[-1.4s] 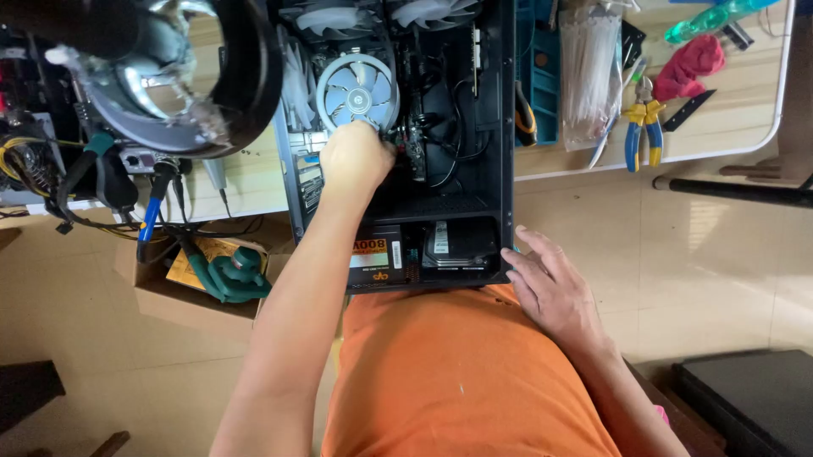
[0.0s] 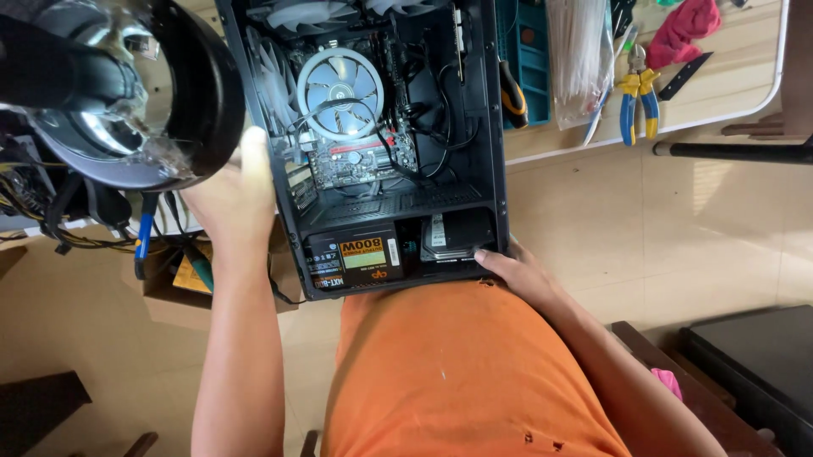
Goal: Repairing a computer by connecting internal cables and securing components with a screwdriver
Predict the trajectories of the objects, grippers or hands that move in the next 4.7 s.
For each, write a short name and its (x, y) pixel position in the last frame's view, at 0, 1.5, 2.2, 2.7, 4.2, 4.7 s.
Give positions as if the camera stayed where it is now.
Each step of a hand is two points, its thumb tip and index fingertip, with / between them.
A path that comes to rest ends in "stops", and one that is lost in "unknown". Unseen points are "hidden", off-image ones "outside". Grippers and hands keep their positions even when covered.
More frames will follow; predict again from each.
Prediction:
open black computer case: (375, 127) (386, 112) (384, 112) (379, 117) stops
flat black power cable: (455, 127) (455, 127) (455, 127) hidden (465, 109) (411, 158)
black SATA data cable: (371, 117) (371, 117) (363, 97) (359, 86) (341, 83) (341, 83)
left hand: (255, 135)/(219, 123) (268, 137)/(234, 95) (284, 133)/(267, 97) (405, 141)/(408, 127) (482, 155)/(473, 131) (403, 170)/(407, 163)
right hand: (469, 251)/(482, 229) (499, 243)/(497, 231) (487, 239)/(477, 237) (485, 242)/(481, 245) (508, 232)/(523, 189) (480, 169)/(470, 155)

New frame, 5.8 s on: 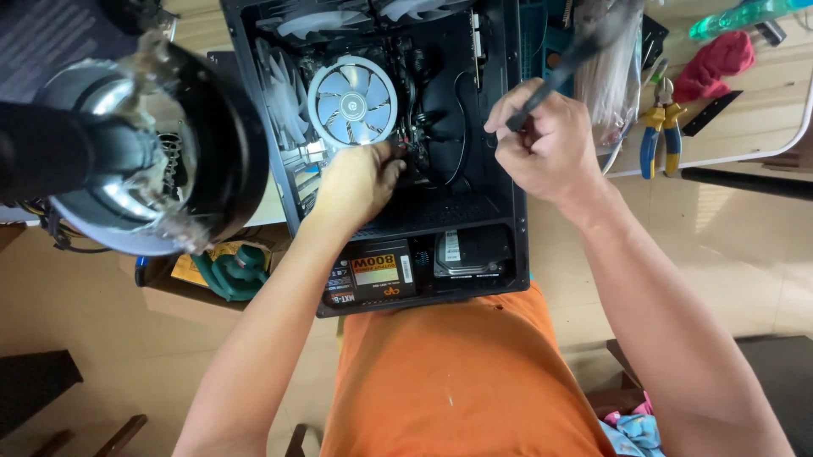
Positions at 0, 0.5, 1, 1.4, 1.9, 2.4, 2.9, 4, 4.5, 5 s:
flat black power cable: (540, 95) (561, 69) (507, 70) (485, 82) (473, 81) (483, 68) (459, 79) (448, 188) (506, 225) (437, 223)
black SATA data cable: (399, 150) (409, 124) (415, 125) (380, 119) (407, 108) (439, 66) (358, 324) (407, 267) hidden hidden
left hand: (398, 163)/(393, 162) (395, 161)/(405, 141) (408, 176)/(411, 124) (404, 180)/(420, 169) (417, 118)/(402, 96) (445, 73)/(451, 58) (397, 324)/(407, 318) (408, 284)/(427, 288) (443, 174)/(438, 163) (472, 178)/(472, 173)
right hand: (509, 131)/(505, 129) (508, 121)/(499, 120) (493, 128)/(509, 121) (488, 132)/(489, 124) (482, 126)/(486, 115) (495, 119)/(495, 110) (486, 127)/(479, 118) (496, 259)/(493, 252) (532, 270)/(513, 265) (460, 274)/(441, 274)

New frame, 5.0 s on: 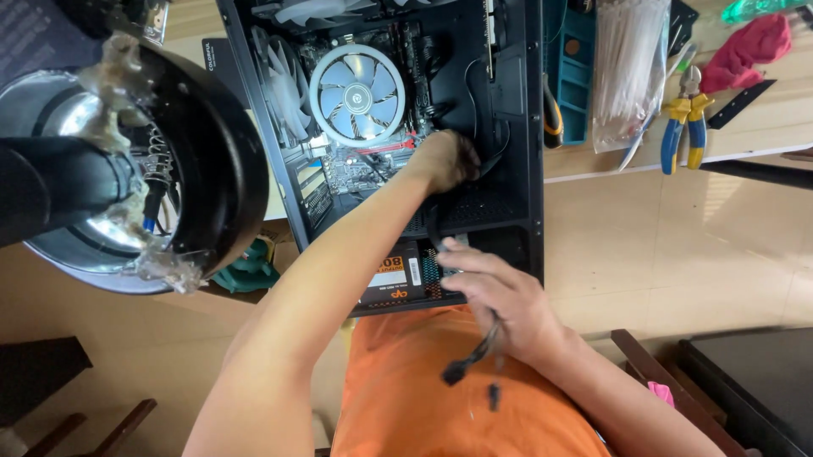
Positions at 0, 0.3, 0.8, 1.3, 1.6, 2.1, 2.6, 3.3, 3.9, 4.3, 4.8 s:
flat black power cable: (438, 235) (434, 246) (464, 246) (475, 244) (479, 242) (477, 240) (476, 239) (477, 242) (501, 209) (501, 215) (473, 242)
left hand: (476, 173)/(476, 167) (474, 166)/(477, 167) (478, 152)/(477, 144) (483, 181)/(475, 164) (502, 172)/(493, 155) (482, 171)/(485, 150) (495, 159)/(486, 152) (480, 165)/(487, 161) (419, 172)/(424, 173) (410, 169)/(413, 175) (435, 177)/(429, 173)
right hand: (462, 285)/(443, 284) (437, 294)/(424, 281) (459, 302)/(444, 290) (470, 293)/(460, 284) (470, 291)/(461, 282) (469, 286)/(460, 280) (470, 286)/(460, 278) (475, 289)/(456, 279) (515, 252)/(509, 220) (522, 235)/(505, 219) (465, 237)/(453, 235)

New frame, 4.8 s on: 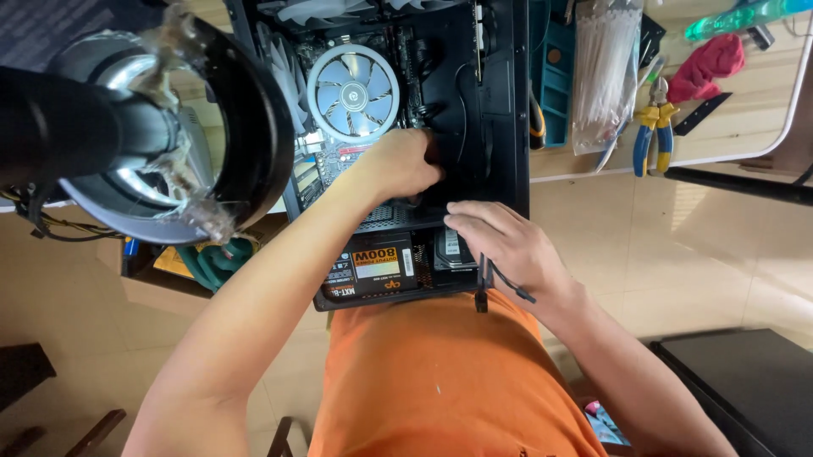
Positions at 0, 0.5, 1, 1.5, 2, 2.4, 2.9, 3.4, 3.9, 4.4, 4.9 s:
flat black power cable: (473, 228) (438, 234) (405, 261) (443, 71) (466, 84) stops
left hand: (432, 173)/(425, 170) (461, 150)/(453, 186) (402, 246)/(410, 246) (459, 28)/(463, 45) (409, 132)/(406, 139) (412, 179)/(424, 176) (435, 161)/(436, 171) (423, 173)/(426, 172) (418, 194)/(437, 183) (400, 174)/(401, 180) (396, 182)/(399, 184)
right hand: (464, 225)/(453, 224) (452, 204)/(443, 179) (474, 222)/(465, 214) (472, 229)/(463, 216) (409, 195)/(406, 189) (483, 150)/(460, 152) (524, 201)/(513, 191) (524, 204)/(507, 193) (473, 176)/(474, 185) (460, 175)/(467, 176) (463, 197)/(480, 174)

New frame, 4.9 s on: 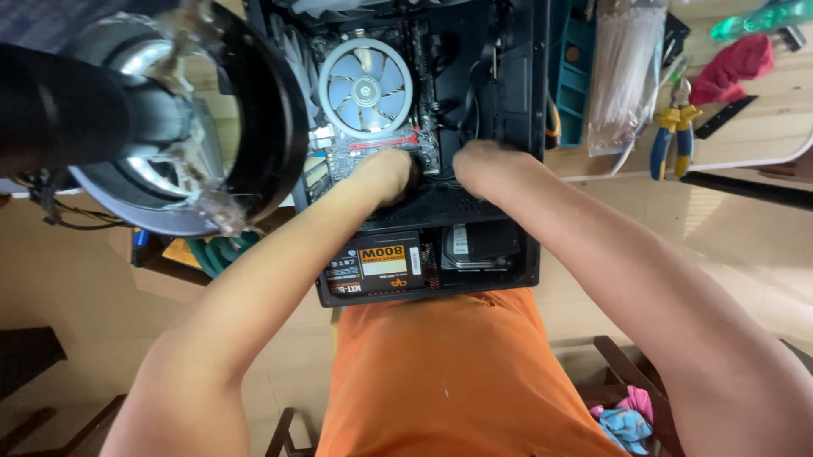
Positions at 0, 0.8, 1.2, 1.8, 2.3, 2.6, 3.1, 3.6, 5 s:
flat black power cable: (474, 83) (474, 83) (476, 83) (460, 139) (441, 178) (432, 200) (498, 246) (493, 223) (473, 215)
left hand: (402, 179)/(405, 182) (433, 154)/(441, 151) (446, 115)/(450, 114) (438, 111)/(456, 98) (439, 109)/(459, 108) (449, 102)/(464, 107) (423, 158)/(427, 166) (424, 169)/(429, 173) (376, 186)/(377, 188)
right hand: (470, 197)/(487, 174) (462, 207)/(460, 215) (420, 162)/(440, 157) (447, 184)/(461, 184) (473, 195)/(449, 191) (462, 217)/(454, 197) (492, 280)/(483, 274) (456, 257)/(454, 267) (457, 189)/(434, 186)

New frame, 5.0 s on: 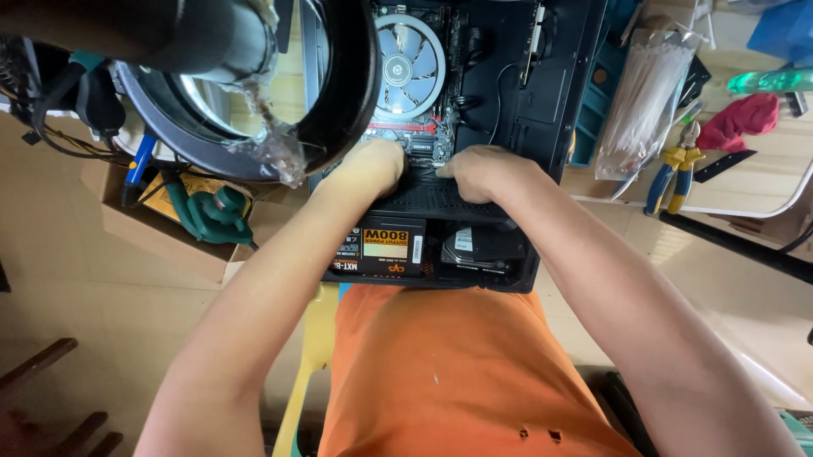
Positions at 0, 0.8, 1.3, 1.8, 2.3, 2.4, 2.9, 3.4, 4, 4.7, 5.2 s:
black SATA data cable: hidden hidden hidden hidden (422, 152) (424, 154) (441, 160) (437, 171) (440, 156) (436, 139) (439, 139)
left hand: (390, 167)/(389, 169) (389, 162)/(392, 164) (388, 178)/(383, 176) (396, 173)/(386, 153) (411, 149)/(409, 145) (416, 152)/(418, 140) (432, 180)/(433, 162) (444, 180)/(434, 160) (424, 159)/(423, 152) (425, 168)/(414, 128) (433, 172)/(436, 161)
right hand: (471, 185)/(447, 178) (464, 179)/(466, 178) (499, 110)/(507, 107) (493, 119)/(495, 92) (438, 182)/(434, 166) (434, 172)/(428, 163) (453, 161)/(461, 158) (448, 158)/(457, 153) (456, 148)/(452, 144) (442, 159)/(441, 155) (448, 157)/(445, 152)

